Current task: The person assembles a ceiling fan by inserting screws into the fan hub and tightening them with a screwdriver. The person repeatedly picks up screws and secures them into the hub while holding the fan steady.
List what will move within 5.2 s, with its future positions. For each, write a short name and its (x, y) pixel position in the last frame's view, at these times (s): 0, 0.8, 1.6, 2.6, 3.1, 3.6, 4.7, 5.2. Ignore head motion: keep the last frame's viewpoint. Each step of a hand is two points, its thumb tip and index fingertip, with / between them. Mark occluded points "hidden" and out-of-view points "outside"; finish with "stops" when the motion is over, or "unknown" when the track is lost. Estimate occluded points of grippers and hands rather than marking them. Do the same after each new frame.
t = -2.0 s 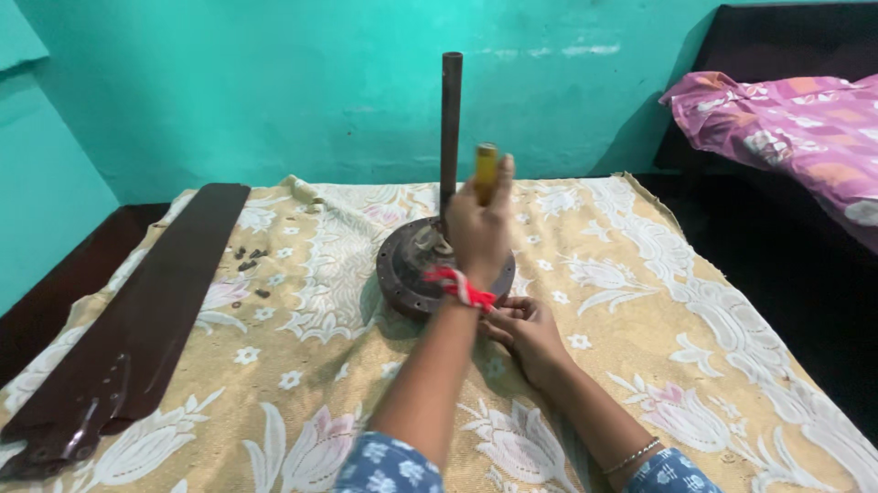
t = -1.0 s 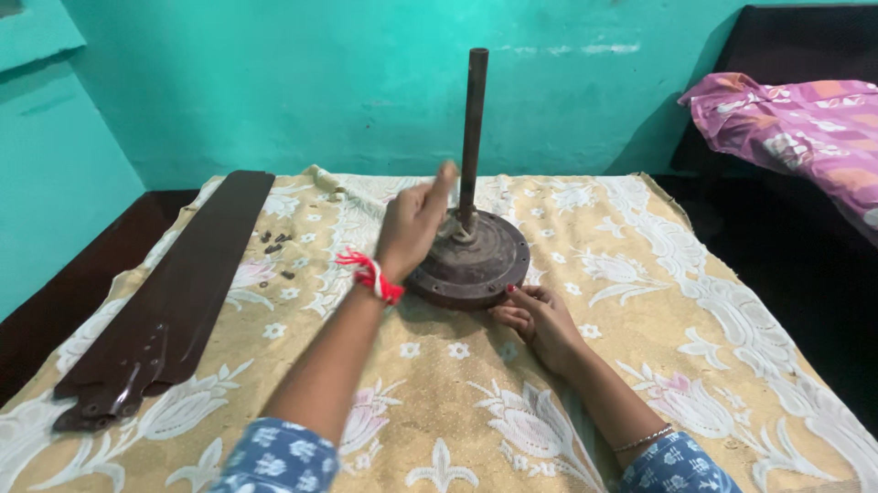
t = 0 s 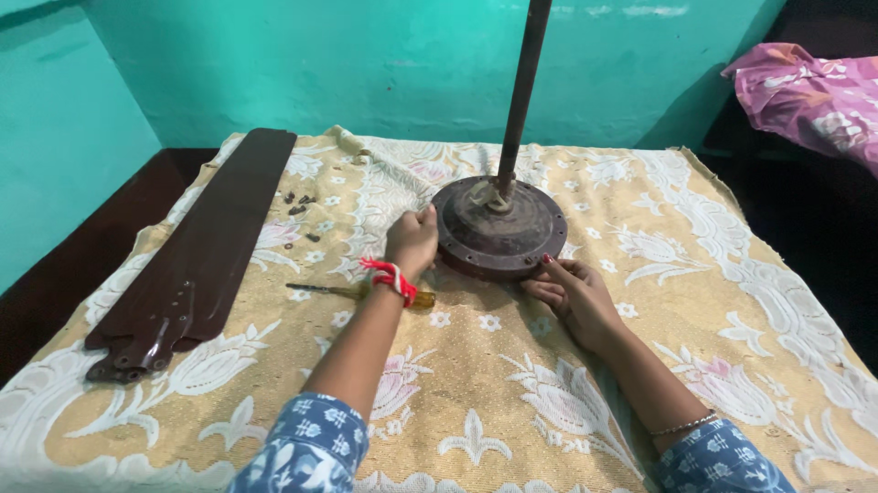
dark round fan hub with rod: (498, 226) (498, 228) (502, 225) (511, 227) (516, 229) (509, 237) (485, 225) (488, 230)
left hand: (427, 199)/(425, 227) (441, 230)/(443, 253) (457, 233)/(449, 259) (472, 240)/(455, 277) (472, 235)/(456, 256) (448, 227)/(452, 243) (425, 201)/(425, 232) (420, 203)/(409, 221)
right hand: (551, 260)/(542, 265) (564, 256)/(554, 252) (570, 247)/(554, 257) (576, 250)/(562, 263) (569, 255)/(557, 259) (571, 241)/(557, 257) (545, 207)/(535, 225) (549, 199)/(563, 197)

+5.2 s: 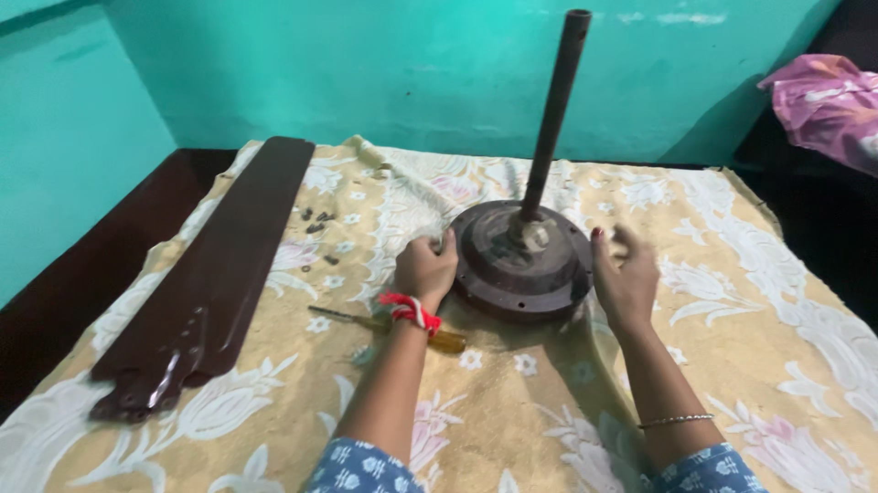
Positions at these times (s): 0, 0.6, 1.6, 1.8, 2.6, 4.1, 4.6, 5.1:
small metal washer: (305, 268) hidden hidden hidden hidden (522, 302) stops
left hand: (449, 230)/(436, 247) (307, 243)/(292, 233) (323, 238)/(323, 235) (359, 217)/(361, 214) (523, 308)/(528, 298) (513, 315)/(520, 298) stops
right hand: (592, 233)/(605, 230) (359, 253)/(354, 232) (343, 253)/(333, 236) (368, 261)/(365, 247) (561, 308)/(548, 295) (547, 337)/(532, 302) (550, 334)/(533, 304) (559, 328)/(535, 300)

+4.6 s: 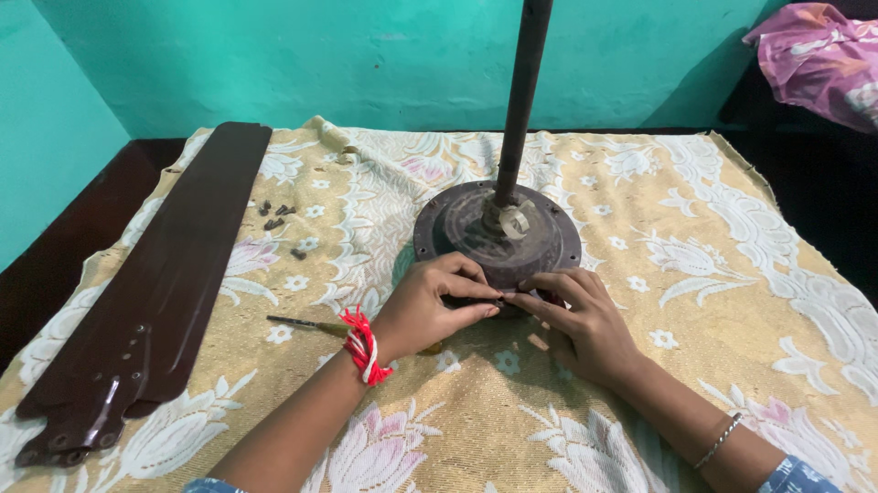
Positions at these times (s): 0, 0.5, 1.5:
left hand: (492, 314)/(497, 297) (491, 314)/(496, 296) (298, 210)/(256, 170)
right hand: (534, 328)/(514, 297) (543, 321)/(515, 293) (328, 233)/(330, 184)

